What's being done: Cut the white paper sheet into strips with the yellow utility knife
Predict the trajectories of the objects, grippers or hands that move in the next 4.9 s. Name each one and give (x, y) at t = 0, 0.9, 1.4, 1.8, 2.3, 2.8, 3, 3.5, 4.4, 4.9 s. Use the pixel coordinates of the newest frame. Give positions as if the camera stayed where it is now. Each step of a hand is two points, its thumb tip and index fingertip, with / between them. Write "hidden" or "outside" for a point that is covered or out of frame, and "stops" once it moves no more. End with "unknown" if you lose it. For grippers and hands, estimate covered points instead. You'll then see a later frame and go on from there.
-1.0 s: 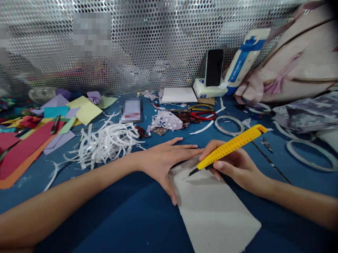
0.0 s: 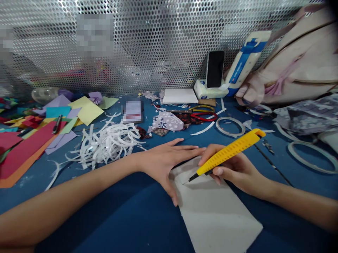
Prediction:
yellow utility knife: (228, 153) (224, 150) (226, 147) (243, 136) (258, 170) (256, 186) (261, 200) (255, 210) hidden hidden
left hand: (180, 210)/(209, 153) (178, 210)/(212, 151) (178, 210)/(210, 149) (180, 209)/(210, 153) (179, 210)/(209, 153) (179, 209)/(209, 154) (179, 208)/(209, 152) (182, 208)/(209, 154) (185, 202)/(209, 152) (183, 206)/(211, 153)
right hand: (209, 169)/(203, 168) (203, 165)/(202, 164) (205, 163)/(203, 163) (223, 147)/(217, 152) (211, 182)/(207, 174) (213, 195)/(204, 183) (213, 203)/(203, 190) (212, 201)/(204, 203) unknown

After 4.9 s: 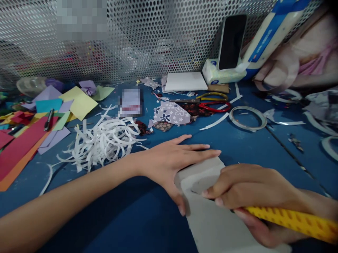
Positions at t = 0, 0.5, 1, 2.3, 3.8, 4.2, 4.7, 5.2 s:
yellow utility knife: hidden (301, 227) (305, 237) (301, 219) (290, 239) (291, 238) (295, 221) (298, 203)

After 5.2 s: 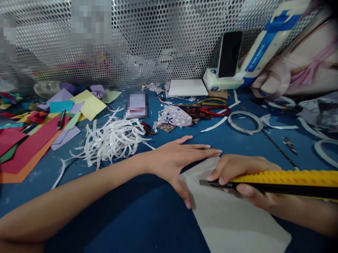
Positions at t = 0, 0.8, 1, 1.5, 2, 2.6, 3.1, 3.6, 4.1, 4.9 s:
yellow utility knife: (277, 183) (308, 161) (283, 156) (255, 148) (204, 150) (210, 150) (214, 147) (216, 145) (217, 144) (215, 140)
left hand: (194, 211)/(225, 153) (193, 213)/(225, 155) (191, 213)/(225, 156) (197, 230)/(222, 178) (193, 227)/(199, 189) (198, 229)/(203, 190) (197, 229)/(207, 184) (195, 224)/(216, 183) (199, 229)/(215, 179) (198, 227)/(221, 173)
right hand: (237, 190)/(224, 189) (247, 162)/(229, 168) (235, 168)/(231, 158) (221, 174)/(220, 154) (183, 193)/(197, 174) (185, 191)/(197, 173) (184, 183)/(201, 171) (185, 175)/(200, 167) (187, 176)/(198, 162) (203, 167)/(202, 154)

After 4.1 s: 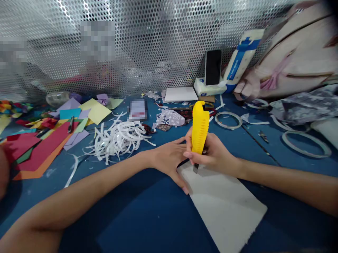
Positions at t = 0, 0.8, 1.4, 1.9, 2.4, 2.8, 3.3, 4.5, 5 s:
yellow utility knife: (200, 132) (198, 130) (202, 128) (206, 128) (211, 126) (214, 126) (220, 127) hidden (243, 148)
left hand: (191, 200)/(204, 165) (190, 199)/(208, 159) (189, 197)/(209, 163) (188, 197)/(205, 165) (189, 197)/(201, 167) (188, 198)/(199, 169) (188, 196)/(201, 168) (185, 205)/(212, 174) (190, 200)/(215, 164)
right hand: (180, 157)/(188, 147) (190, 149)/(190, 142) (192, 146)/(194, 142) (193, 147)/(196, 141) (195, 146)/(200, 140) (195, 145)/(201, 139) (197, 145)/(205, 139) unknown

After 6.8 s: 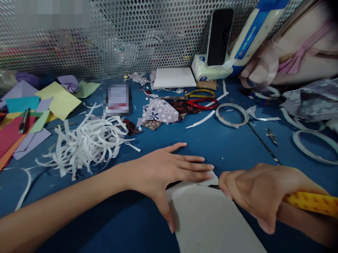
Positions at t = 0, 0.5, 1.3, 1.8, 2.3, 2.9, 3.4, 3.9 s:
yellow utility knife: (293, 200) (312, 230) outside hidden hidden hidden hidden hidden
white paper sheet: (213, 228) (213, 228) (213, 228) (213, 228) (213, 228) (213, 228) (213, 228) (214, 238)
left hand: (177, 236)/(216, 177) (178, 236)/(217, 179) (180, 235)/(218, 181) (178, 232)/(217, 185) (178, 232)/(220, 186) (177, 233)/(221, 189) stops

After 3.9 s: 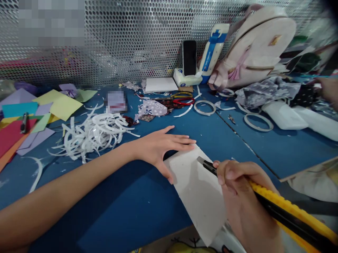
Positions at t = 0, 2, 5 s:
yellow utility knife: (269, 202) (241, 177) hidden
white paper sheet: (201, 187) (189, 171) (191, 170)
left hand: (173, 183)/(199, 148) (167, 169)/(186, 138) (166, 170)/(188, 137)
right hand: (228, 169)/(232, 183) (214, 162)/(214, 169) unknown

